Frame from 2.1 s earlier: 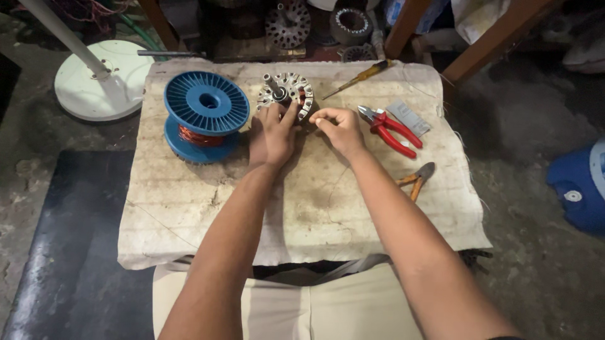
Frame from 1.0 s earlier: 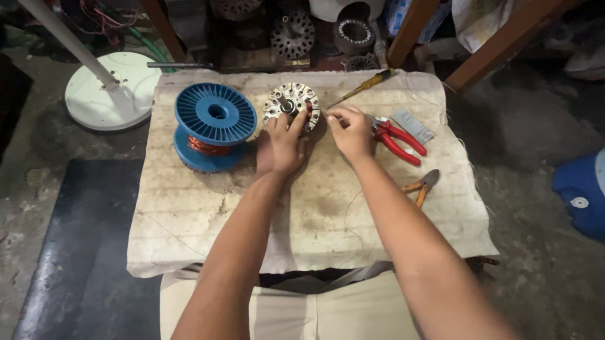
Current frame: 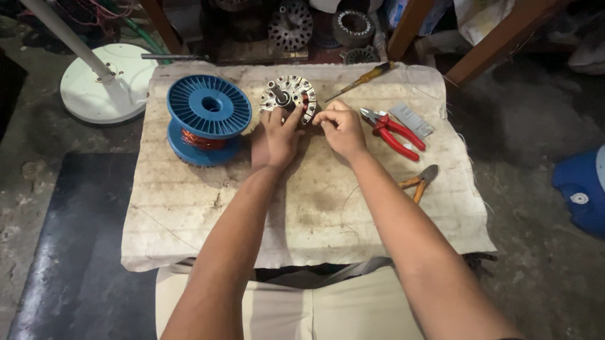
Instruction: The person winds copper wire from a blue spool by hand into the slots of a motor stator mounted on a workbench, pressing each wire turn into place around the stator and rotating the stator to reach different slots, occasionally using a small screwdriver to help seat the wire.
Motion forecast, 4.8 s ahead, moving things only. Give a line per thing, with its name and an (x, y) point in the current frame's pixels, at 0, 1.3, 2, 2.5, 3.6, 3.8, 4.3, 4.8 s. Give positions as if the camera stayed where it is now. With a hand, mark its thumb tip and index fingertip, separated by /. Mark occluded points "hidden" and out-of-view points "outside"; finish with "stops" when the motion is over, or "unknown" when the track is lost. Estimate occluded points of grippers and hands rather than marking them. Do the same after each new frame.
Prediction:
thin copper wire strand: (314, 123) (320, 105) (317, 106) (319, 107) (312, 120) (310, 121) (311, 115) (312, 107)
left hand: (301, 134)/(302, 106) (298, 136)/(305, 104) (298, 136)/(305, 109) (295, 136)/(309, 109) (299, 134)/(297, 110) (300, 133)/(298, 109) (298, 138)/(302, 119) (304, 136)/(304, 120)
right hand: (322, 121)/(316, 121) (325, 109)/(326, 106) (325, 112)/(318, 105) (324, 108)/(327, 105) (319, 120)/(316, 121) (317, 119)/(316, 121) (314, 118)/(316, 117) (316, 112)/(318, 106)

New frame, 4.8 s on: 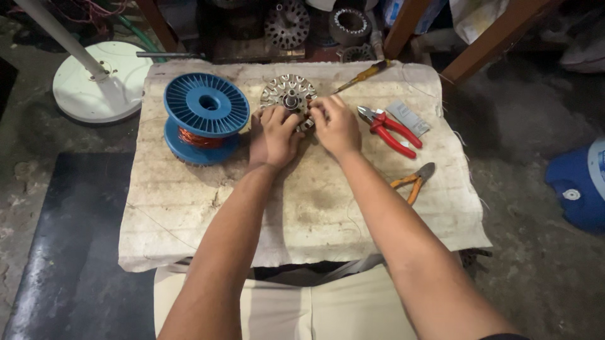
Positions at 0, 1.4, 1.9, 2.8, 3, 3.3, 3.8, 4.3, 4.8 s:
thin copper wire strand: (309, 106) (315, 106) (309, 120) (302, 94) (311, 94) (319, 105) (312, 118) (305, 109) (314, 95)
left hand: (301, 135)/(301, 119) (297, 132)/(304, 107) (298, 131)/(301, 103) (300, 132)/(304, 107) (299, 133)/(306, 108) (301, 132)/(304, 106) (301, 129)/(301, 103) (302, 133)/(301, 109) (302, 131)/(307, 106)
right hand: (313, 110)/(314, 104) (317, 110)/(317, 102) (314, 119)/(310, 118) (305, 94)/(307, 90) (314, 95)/(322, 91) (321, 102)/(327, 99) (314, 121)/(312, 114) (311, 109)/(310, 108) (319, 93)/(322, 85)

